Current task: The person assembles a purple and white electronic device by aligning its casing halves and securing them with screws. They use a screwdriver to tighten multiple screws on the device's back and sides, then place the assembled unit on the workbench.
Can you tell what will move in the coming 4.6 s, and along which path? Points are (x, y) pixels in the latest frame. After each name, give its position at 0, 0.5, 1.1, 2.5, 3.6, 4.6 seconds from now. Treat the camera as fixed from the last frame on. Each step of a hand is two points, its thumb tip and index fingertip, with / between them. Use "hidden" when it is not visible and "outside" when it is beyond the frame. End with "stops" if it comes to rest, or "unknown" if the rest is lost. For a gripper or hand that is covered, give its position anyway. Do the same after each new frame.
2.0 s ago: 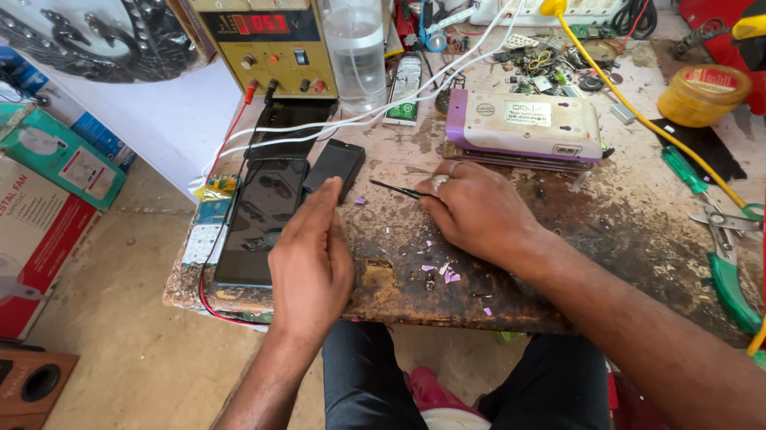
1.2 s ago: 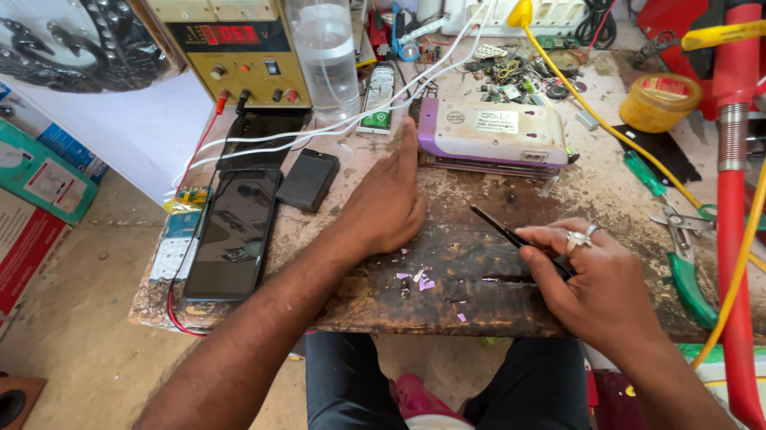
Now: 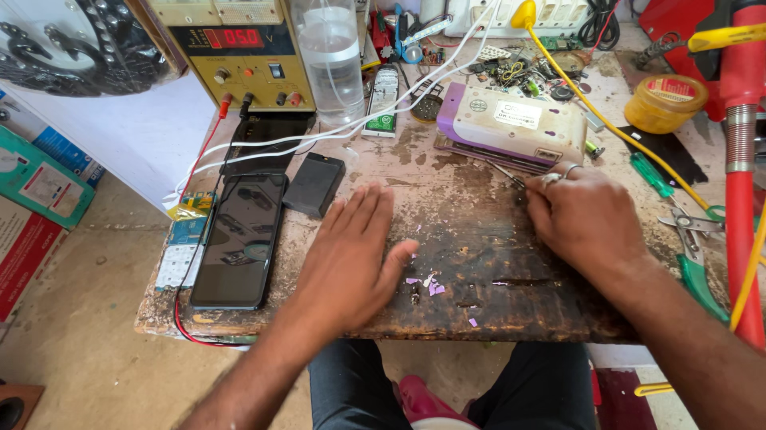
purple and white device: (511, 128) (511, 128) (511, 128) (511, 128) (511, 128) (467, 141)
black tweezers: (512, 178) (460, 210) (418, 276) (546, 270) (552, 239) (552, 239)
left hand: (413, 245)/(383, 188) (509, 340)/(461, 228) (380, 280)/(384, 252) (477, 352)/(423, 257) (465, 140)/(446, 67) (459, 174)/(435, 111)
right hand: (527, 191)/(536, 190) (481, 223)/(483, 217) (447, 278)/(455, 274) (574, 288)/(567, 267) (568, 197)/(570, 186) (449, 127)/(446, 123)

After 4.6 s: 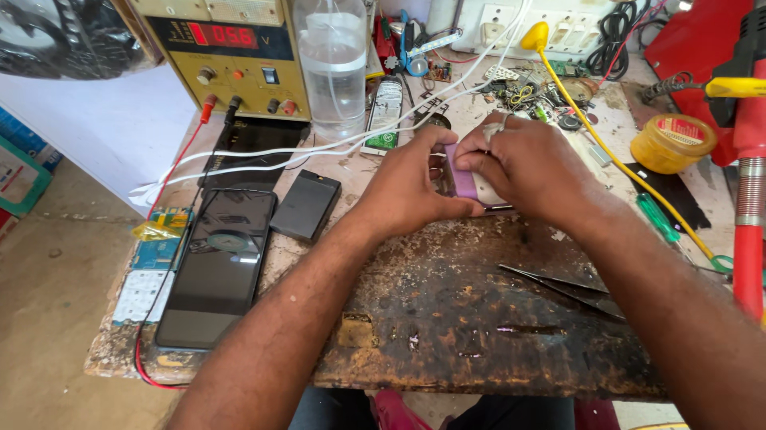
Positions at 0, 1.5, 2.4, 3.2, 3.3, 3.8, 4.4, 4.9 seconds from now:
purple and white device: (481, 177) (532, 173) (503, 170) (504, 170) (510, 171) (510, 172) (517, 173) (516, 175)
green-handled screwdriver: (663, 225) (605, 146) (501, 99) (490, 113) (493, 107) (483, 104) stops
left hand: (474, 216)/(450, 143) (474, 163)/(467, 155) (481, 212)/(455, 136) (486, 219)/(456, 133) (485, 218)/(457, 134) (482, 220)/(459, 138) (494, 219)/(464, 132) (491, 214)/(470, 133)
right hand: (465, 164)/(462, 158) (605, 132)/(622, 96) (505, 94)/(527, 44) (474, 114)/(477, 59) (477, 107)/(475, 72) (474, 116)/(456, 52) (466, 120)/(449, 51) (469, 122)/(448, 50)

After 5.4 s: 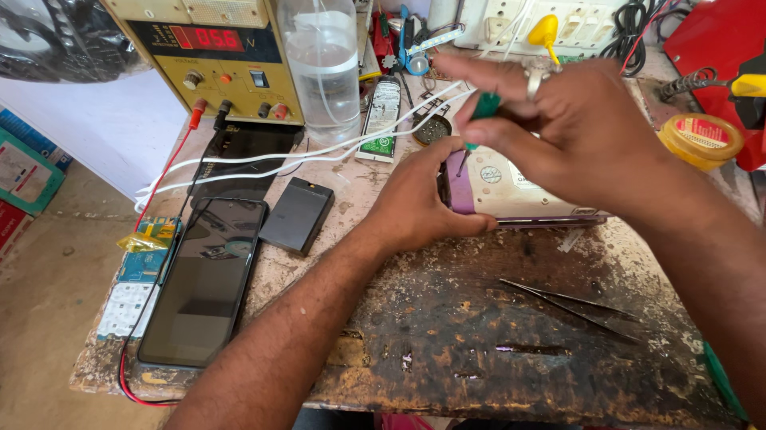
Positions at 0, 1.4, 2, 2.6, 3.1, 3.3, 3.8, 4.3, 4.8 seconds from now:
purple and white device: (517, 189) (483, 191) (536, 190) (531, 196) stops
black tweezers: (570, 306) (570, 306) (570, 306) (652, 314) (604, 377) (618, 391) (595, 386) (568, 368) (592, 373)
green-handled screwdriver: (479, 122) (481, 124) (671, 190) (647, 238) stops
left hand: (492, 229)/(472, 144) (489, 233)/(468, 122) (496, 238)/(468, 142) (484, 196)/(447, 127) (482, 189)/(444, 127) stops
right hand: (471, 130)/(440, 66) (459, 144)/(476, 69) (651, 213)/(668, 172) (636, 329)/(651, 310) (584, 389)/(601, 371) (594, 394)/(615, 384) (561, 406)/(572, 388) (549, 383)/(561, 358) (570, 390)/(582, 368)

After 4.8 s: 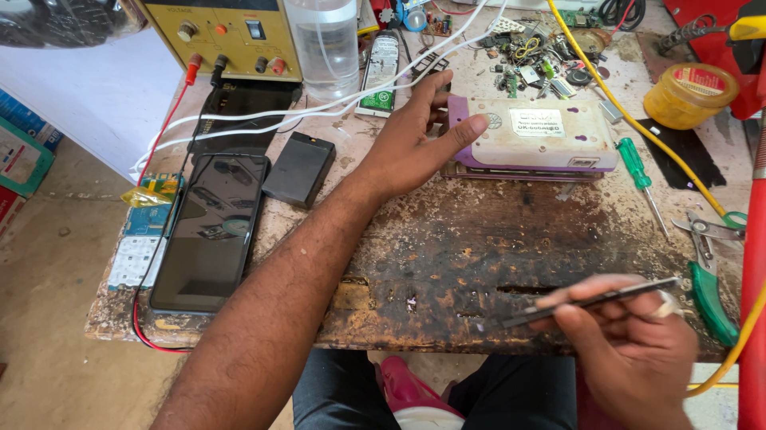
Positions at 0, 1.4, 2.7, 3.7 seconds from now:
purple and white device: (533, 137) (527, 139) (529, 137) (532, 9)
black tweezers: (589, 301) (488, 291) (541, 376) (620, 211)
left hand: (479, 126)/(445, 73) (477, 129)/(442, 74) (476, 126)/(443, 71) (467, 67)/(422, 4)
right hand: (568, 313)/(579, 294) (470, 305)/(478, 284) (545, 393)/(543, 363) (616, 230)/(640, 222)

